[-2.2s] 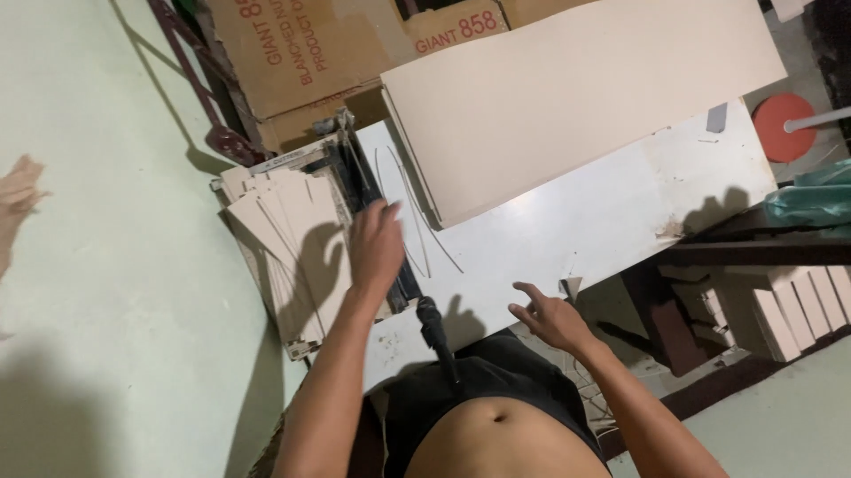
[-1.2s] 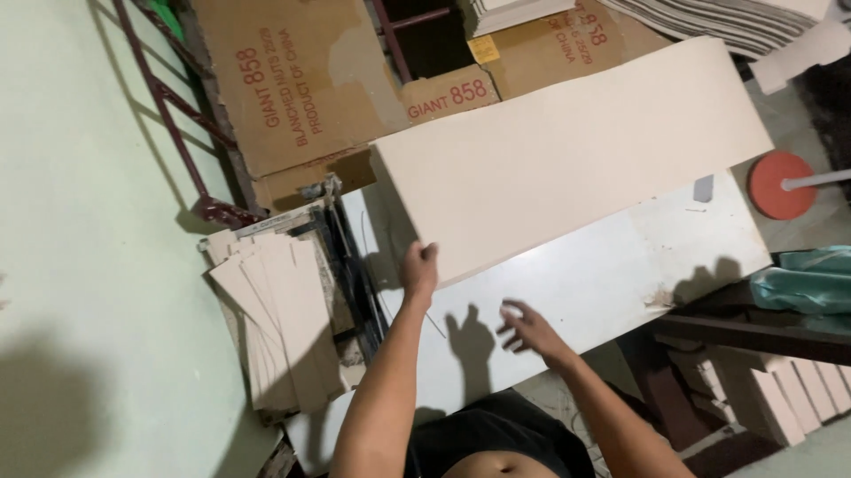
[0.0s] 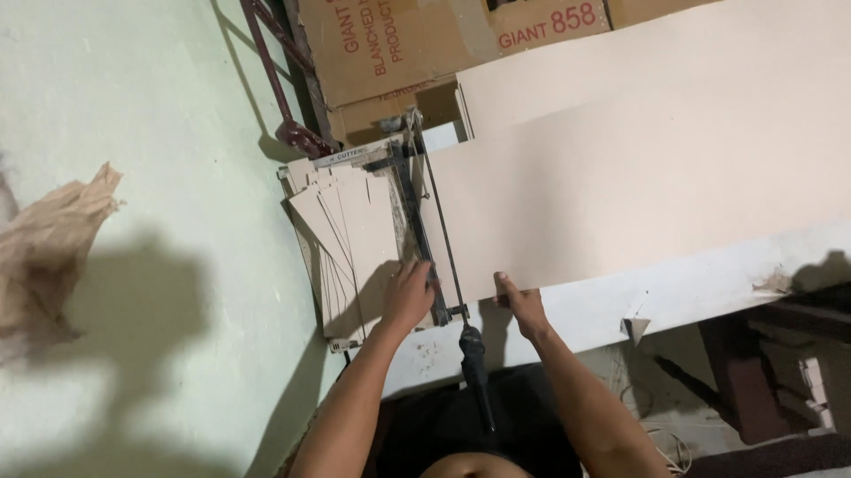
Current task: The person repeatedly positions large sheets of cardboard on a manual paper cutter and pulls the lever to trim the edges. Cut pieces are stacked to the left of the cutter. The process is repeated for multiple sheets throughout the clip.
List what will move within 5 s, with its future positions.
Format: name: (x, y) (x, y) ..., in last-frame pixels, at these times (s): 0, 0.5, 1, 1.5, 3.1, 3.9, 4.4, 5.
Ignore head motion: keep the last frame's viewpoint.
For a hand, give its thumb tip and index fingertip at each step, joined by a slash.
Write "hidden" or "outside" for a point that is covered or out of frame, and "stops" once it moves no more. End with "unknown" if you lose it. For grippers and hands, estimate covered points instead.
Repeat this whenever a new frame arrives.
large beige cardboard sheet: (652, 179) (618, 170) (609, 158) (653, 175) (653, 175) (652, 181) (640, 168) (653, 180)
left hand: (437, 281)/(432, 264) (445, 259)/(420, 216) (440, 263)/(418, 208) (438, 256)/(436, 257) (412, 241)/(436, 231) (451, 275)/(429, 222) (443, 278)/(426, 217) (432, 323)/(429, 311)
right hand: (501, 278)/(507, 276) (496, 268)/(496, 278) (449, 361)/(472, 317) (494, 309)/(496, 303) (475, 354)/(485, 319) (525, 280)/(524, 281) (461, 377)/(477, 320) (544, 259)/(542, 278)

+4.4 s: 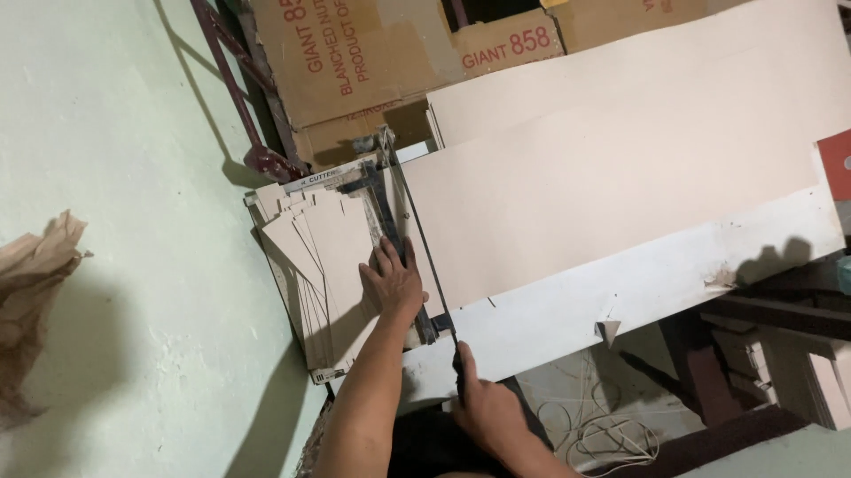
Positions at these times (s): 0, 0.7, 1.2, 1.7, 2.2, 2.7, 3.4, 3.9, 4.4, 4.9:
large beige cardboard sheet: (614, 186) (620, 194) (603, 203) (598, 186) (608, 185) (610, 190) (596, 197) (598, 195) (599, 193) (587, 207)
narrow cardboard strip: hidden hidden hidden hidden (423, 255) (384, 256) (363, 248) (363, 248) (363, 248) hidden
narrow cardboard strip: hidden hidden hidden hidden hidden hidden hidden (424, 253) (404, 252) (360, 244)
left hand: (426, 298)/(405, 237) (418, 344)/(413, 333) (427, 289)/(411, 240) (429, 300)/(400, 241) (430, 298)/(408, 241) (427, 323)/(418, 331) (435, 299)/(408, 248) (432, 298)/(410, 239) (426, 318)/(420, 324) (430, 290)/(413, 246)
right hand: (454, 399)/(465, 339) (523, 273)/(521, 290) (502, 293)/(500, 306) (438, 394)/(464, 332) (467, 369)/(466, 331) (519, 277)/(532, 284) (503, 291)/(500, 307) (462, 369)/(469, 330) (513, 294)/(518, 295) (501, 292)/(496, 308)

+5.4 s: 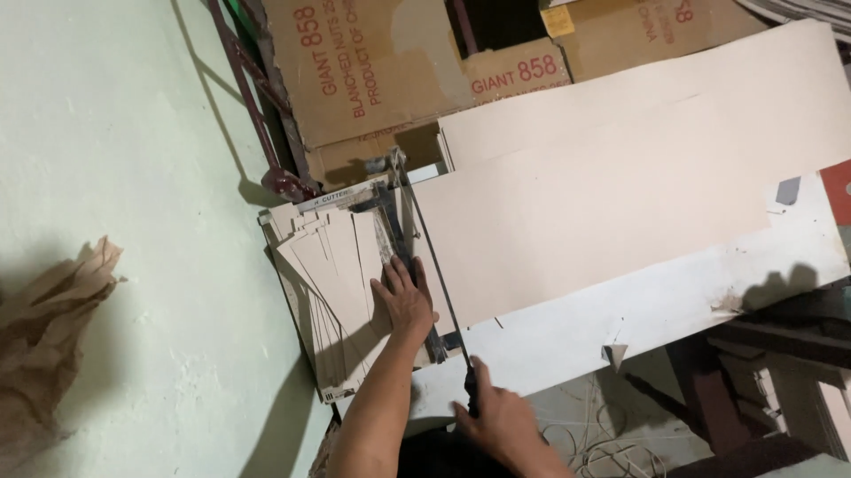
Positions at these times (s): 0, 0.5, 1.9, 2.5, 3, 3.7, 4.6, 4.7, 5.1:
large beige cardboard sheet: (585, 215) (593, 214) (597, 255) (596, 266) (586, 276) (572, 225) (579, 220) (585, 220) (569, 244)
narrow cardboard strip: hidden hidden hidden hidden hidden hidden (419, 269) (403, 274) (364, 266)
left hand: (435, 315)/(414, 255) (425, 279)/(437, 283) (419, 316)/(421, 295) (400, 327)/(416, 296) (408, 319)/(417, 286) (428, 315)/(408, 269) (438, 310)/(430, 318) (427, 341)/(419, 354) (428, 307)/(423, 276)
right hand: (453, 403)/(476, 348) (489, 365)/(485, 346) (548, 349)/(551, 355) (543, 360)/(542, 366) (531, 371)/(529, 380) (495, 335)/(498, 344) (503, 324)/(513, 330) (526, 292)/(539, 303) (512, 325)/(510, 341)

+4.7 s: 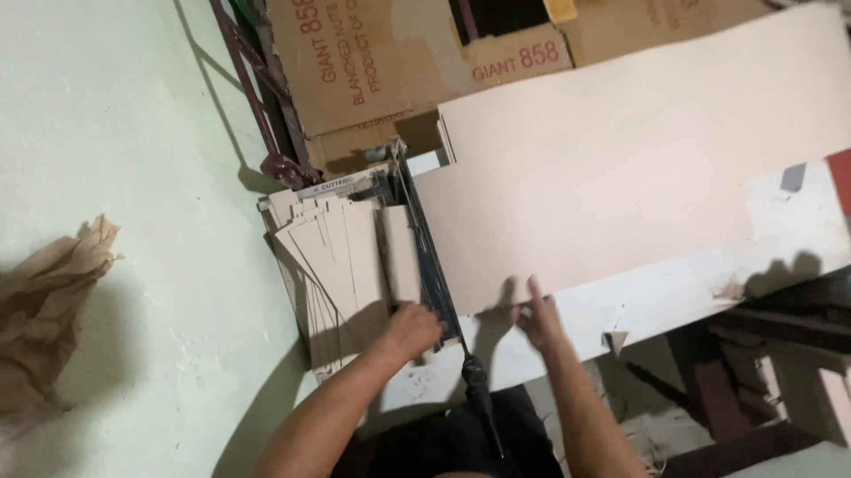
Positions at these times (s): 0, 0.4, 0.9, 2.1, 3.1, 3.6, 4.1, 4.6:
large beige cardboard sheet: (585, 212) (569, 235) (563, 212) (574, 219) (554, 221) (561, 215) (570, 226) (546, 230)
paper cutter lever with black handle: (469, 356) (469, 356) (469, 353) (470, 359) (470, 359) (461, 340) (469, 359) (469, 359)
narrow cardboard strip: (403, 266) (365, 257) (365, 257) hidden hidden hidden hidden hidden
narrow cardboard strip: hidden hidden hidden (398, 267) (362, 257) (362, 257) hidden hidden
narrow cardboard strip: hidden hidden hidden hidden hidden (427, 258) (409, 267) (359, 265)
left hand: (427, 333)/(419, 345) (427, 297)/(423, 267) (436, 307)/(413, 247) (418, 335)/(417, 344) (431, 302)/(413, 252) (434, 305)/(416, 248) (428, 334)/(426, 340) (430, 296)/(423, 259)
right hand: (526, 285)/(539, 296) (512, 317)/(509, 333) (461, 377)/(480, 331) (526, 290)/(534, 301) (500, 306)/(500, 326) (469, 384)/(472, 343) (536, 302)/(553, 306) (515, 301)/(511, 312)

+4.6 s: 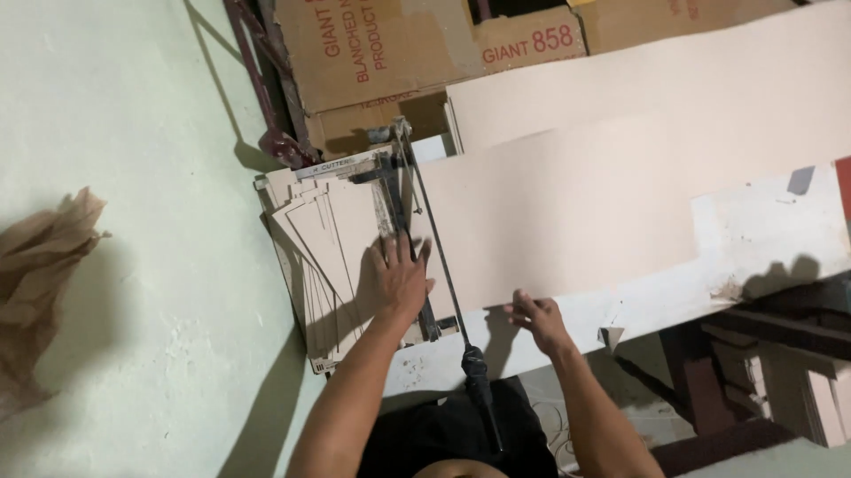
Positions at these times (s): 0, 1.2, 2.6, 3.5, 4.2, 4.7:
large beige cardboard sheet: (552, 219) (560, 208) (560, 208) (595, 253) (661, 252) (651, 245)
narrow cardboard strip: hidden (426, 250) (425, 248) hidden (447, 311) (346, 275)
left hand: (431, 283)/(424, 244) (436, 306)/(433, 313) (426, 290)/(421, 285) (451, 283)/(434, 268) (443, 344)/(441, 342) (358, 334)/(346, 330)
right hand: (516, 291)/(511, 302) (550, 290)/(569, 288) (557, 281)/(556, 288) (651, 309)/(661, 317) (756, 290)/(752, 301) unknown

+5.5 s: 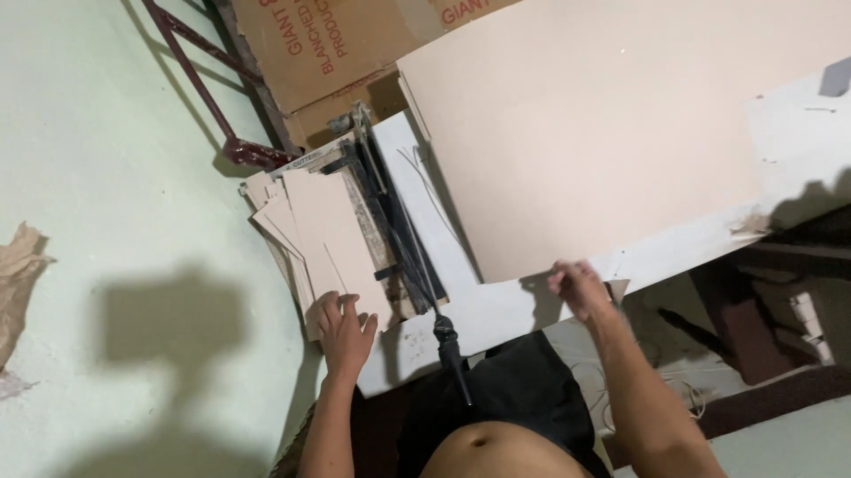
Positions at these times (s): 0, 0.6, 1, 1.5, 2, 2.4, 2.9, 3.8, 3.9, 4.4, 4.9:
large beige cardboard sheet: (605, 179) (538, 218) (497, 168) (482, 162) (493, 163) (518, 166) (494, 171) (499, 174) (499, 174) (515, 171) (497, 195)
narrow cardboard strip: (319, 252) (310, 236) (310, 236) (310, 236) (310, 236) hidden hidden hidden hidden hidden hidden
narrow cardboard strip: hidden hidden hidden hidden hidden (349, 258) (334, 246) (334, 246) (334, 246) hidden hidden
narrow cardboard strip: hidden hidden hidden hidden hidden hidden hidden (401, 237) (386, 246) (341, 250) (335, 240)
left hand: (375, 316)/(357, 299) (389, 286)/(379, 269) (408, 255)/(387, 218) (411, 265)/(383, 211) (424, 254)/(416, 245) (378, 313)/(375, 315) (414, 274)/(389, 221) (428, 293)/(425, 293) (421, 312)/(422, 313) (366, 304)/(368, 289) (403, 280)/(389, 248)
right hand: (556, 262)/(561, 269) (504, 294)/(508, 308) (481, 255)/(481, 264) (421, 361)/(446, 302) (435, 345)/(451, 302) (518, 241)/(523, 251) (483, 255)/(483, 277) (448, 281)/(447, 275) (437, 270)/(441, 261) (495, 259)/(509, 267) (487, 270)/(492, 275)

